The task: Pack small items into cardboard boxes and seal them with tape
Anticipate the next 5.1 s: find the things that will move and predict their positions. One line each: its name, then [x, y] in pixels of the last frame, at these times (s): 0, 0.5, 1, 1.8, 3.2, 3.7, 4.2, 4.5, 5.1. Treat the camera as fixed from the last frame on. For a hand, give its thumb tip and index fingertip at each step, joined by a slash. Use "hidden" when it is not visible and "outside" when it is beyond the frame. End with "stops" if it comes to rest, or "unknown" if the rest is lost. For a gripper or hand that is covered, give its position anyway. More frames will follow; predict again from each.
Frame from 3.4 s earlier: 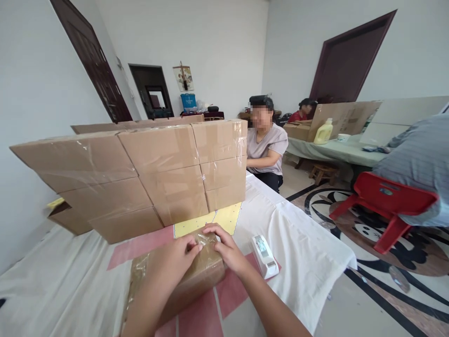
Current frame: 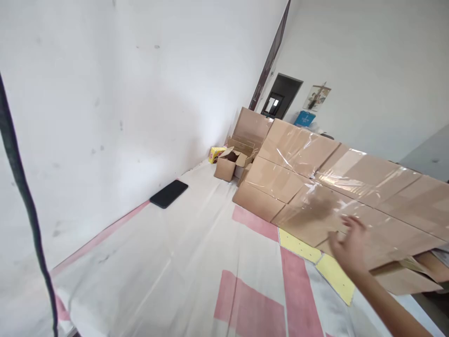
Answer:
small cardboard box with printed flaps: [229, 165] [227, 157] [231, 158] [235, 157] hidden [368, 333] outside outside outside
yellow snack box: [216, 154] [216, 154] [216, 154] [220, 151] hidden hidden [303, 257] [356, 316] [367, 266]
right hand: [313, 225]/[318, 212] [217, 170]/[223, 158] [221, 171]/[223, 163] [221, 175]/[230, 169] unknown

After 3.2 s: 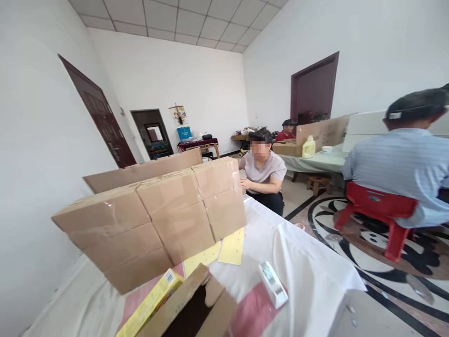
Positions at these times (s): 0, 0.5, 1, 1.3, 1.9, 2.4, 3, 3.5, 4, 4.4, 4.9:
small cardboard box with printed flaps: hidden [202, 317] outside outside outside outside outside outside outside outside outside
yellow snack box: hidden hidden outside [180, 331] [177, 280] [205, 300] [200, 317] outside outside outside outside

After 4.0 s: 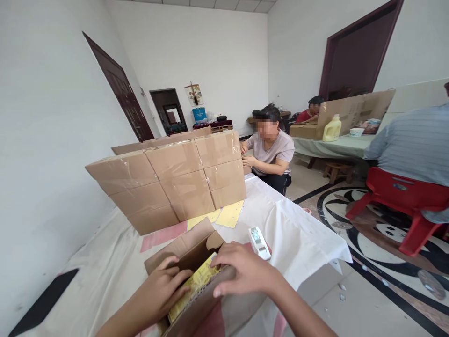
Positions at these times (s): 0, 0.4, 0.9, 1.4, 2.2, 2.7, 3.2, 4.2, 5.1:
small cardboard box with printed flaps: [193, 281] [196, 278] [197, 276] [197, 277] [198, 283] [198, 285] [200, 276] [199, 271] [184, 260]
yellow snack box: [194, 286] [192, 287] [192, 283] [192, 285] [190, 274] [190, 274] [190, 274] hidden hidden
white tape dispenser: [259, 242] [259, 242] [259, 242] [259, 242] [259, 242] [259, 242] [259, 242] [259, 242] [249, 238]
left hand: [188, 283]/[194, 278] [176, 280]/[183, 274] [179, 299]/[181, 277] [179, 304]/[182, 279] [142, 315]/[136, 287] [171, 330]/[171, 295] [160, 297]/[170, 285] [186, 296]/[190, 266] [268, 268]/[257, 237]
right hand: [213, 286]/[212, 273] [220, 254]/[219, 251] [212, 265]/[223, 258] [214, 261]/[219, 256] [210, 245]/[210, 249] [220, 256]/[210, 233] [224, 254]/[214, 248] [250, 229]/[248, 224] [255, 239]/[264, 247]

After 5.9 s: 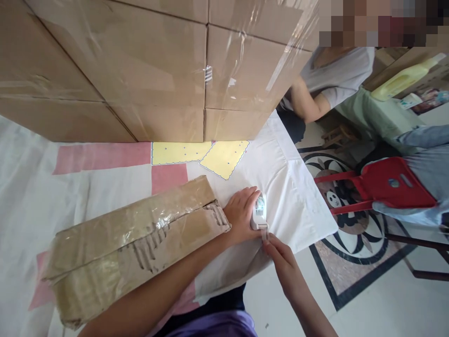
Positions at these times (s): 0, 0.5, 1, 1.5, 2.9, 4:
white tape dispenser: [260, 212] [259, 212] [258, 213] [259, 222] [263, 224] [268, 230]
right hand: [263, 239]/[266, 253] [269, 239]/[267, 261] [256, 242]/[255, 257] [261, 245]/[255, 256] [262, 247]/[254, 255] [259, 249]/[253, 254]

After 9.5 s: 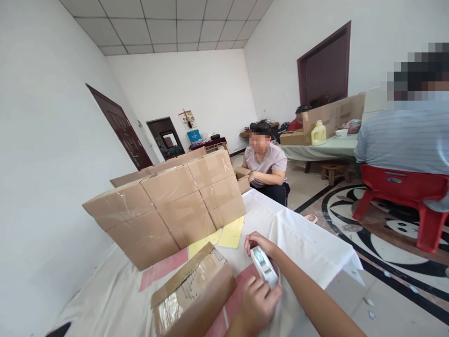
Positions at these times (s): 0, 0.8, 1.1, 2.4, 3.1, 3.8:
left hand: [274, 287]/[278, 289] [270, 285]/[271, 291] [274, 288]/[272, 289] [276, 295]/[261, 281] [275, 290]/[279, 290] [268, 273]/[278, 276]

